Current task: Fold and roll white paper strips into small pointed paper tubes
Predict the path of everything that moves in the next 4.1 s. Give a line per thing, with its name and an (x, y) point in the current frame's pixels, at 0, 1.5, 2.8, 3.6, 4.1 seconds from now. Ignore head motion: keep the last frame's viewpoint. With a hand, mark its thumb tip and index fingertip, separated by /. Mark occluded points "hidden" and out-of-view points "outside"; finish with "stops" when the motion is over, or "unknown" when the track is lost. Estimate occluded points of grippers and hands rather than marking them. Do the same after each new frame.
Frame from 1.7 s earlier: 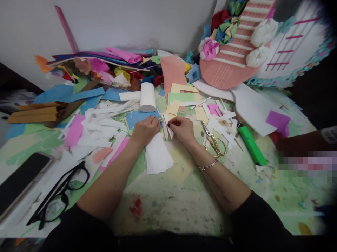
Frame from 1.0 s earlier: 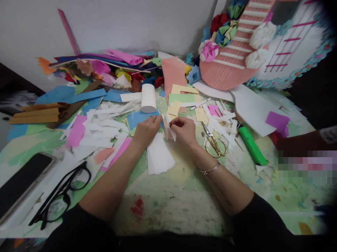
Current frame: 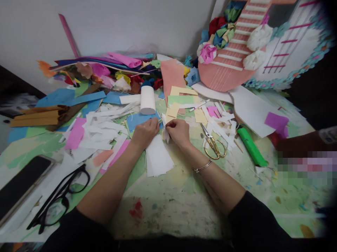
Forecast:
left hand: (157, 124)/(155, 126) (162, 133)/(159, 126) (162, 143)/(165, 131) (150, 177)/(160, 168) (150, 169)/(158, 166)
right hand: (169, 128)/(166, 128) (168, 119)/(161, 118) (165, 120)/(161, 113) (192, 159)/(185, 141) (198, 156)/(189, 146)

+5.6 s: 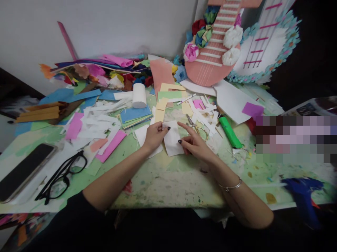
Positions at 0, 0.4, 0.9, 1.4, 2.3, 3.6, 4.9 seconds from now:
left hand: (171, 128)/(168, 130) (168, 140)/(168, 137) (169, 154)/(161, 154) (168, 159)/(154, 157) (170, 154)/(173, 154) (167, 154)/(171, 160) (165, 149)/(170, 151)
right hand: (180, 143)/(175, 128) (188, 150)/(176, 144) (183, 148)/(176, 148) (183, 149)/(177, 149) (181, 152)/(179, 154) (181, 153)/(177, 158) (176, 154)/(173, 156)

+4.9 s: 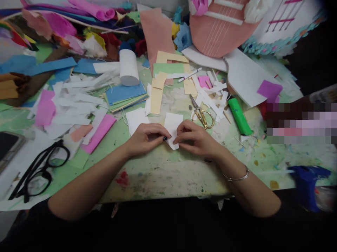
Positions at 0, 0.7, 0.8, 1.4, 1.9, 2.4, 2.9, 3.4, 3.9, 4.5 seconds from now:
left hand: (165, 138)/(171, 139) (169, 148)/(173, 148) (169, 148)/(172, 148) (170, 145)/(173, 142) (169, 146)/(172, 144) (168, 144)/(173, 143) (170, 148)/(173, 151) (165, 159)/(172, 153) (163, 164)/(172, 155) (164, 163)/(173, 154)

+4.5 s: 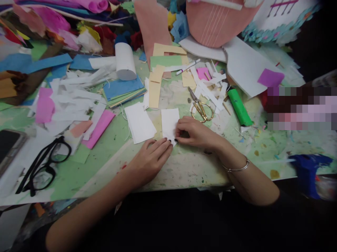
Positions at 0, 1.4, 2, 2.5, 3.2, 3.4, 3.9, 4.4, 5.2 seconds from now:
left hand: (164, 156)/(173, 147) (178, 164)/(176, 145) (179, 166)/(176, 145) (180, 167)/(177, 145) (182, 172)/(175, 146) (178, 173)/(175, 146) (172, 162)/(173, 146) (168, 155)/(170, 143) (172, 159)/(171, 141)
right hand: (178, 137)/(179, 139) (179, 137)/(178, 133) (182, 135)/(179, 136) (184, 133)/(178, 135) (179, 135)/(177, 133) (180, 135)/(178, 134) (177, 137)/(178, 137) stops

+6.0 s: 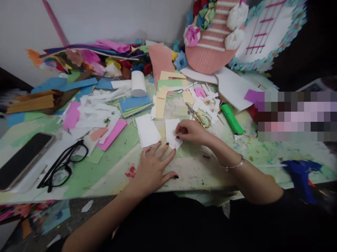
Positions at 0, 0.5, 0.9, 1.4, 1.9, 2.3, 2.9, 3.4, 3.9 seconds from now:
white rectangular paper sheet: (173, 133) (174, 134) (176, 132) (172, 148) (172, 146) stops
left hand: (176, 172)/(175, 151) (167, 162)/(168, 147) (166, 160)/(171, 145) (169, 165)/(174, 161) (167, 159)/(173, 162) (171, 158)/(173, 161) (169, 158)/(170, 160) (170, 158)/(170, 160) (170, 161)/(173, 161)
right hand: (179, 134)/(177, 133) (172, 121)/(166, 115) (189, 146)/(183, 136) (184, 166)/(176, 156) (184, 157)/(178, 160) (180, 156)/(173, 153) (179, 155)/(170, 143) stops

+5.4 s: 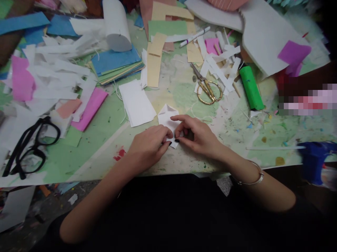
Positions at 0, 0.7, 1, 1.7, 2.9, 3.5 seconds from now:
right hand: (179, 137)/(171, 122) (179, 136)/(171, 126) (179, 136)/(171, 126) (179, 136)/(171, 127) (180, 136)/(173, 142) (180, 137)/(172, 143)

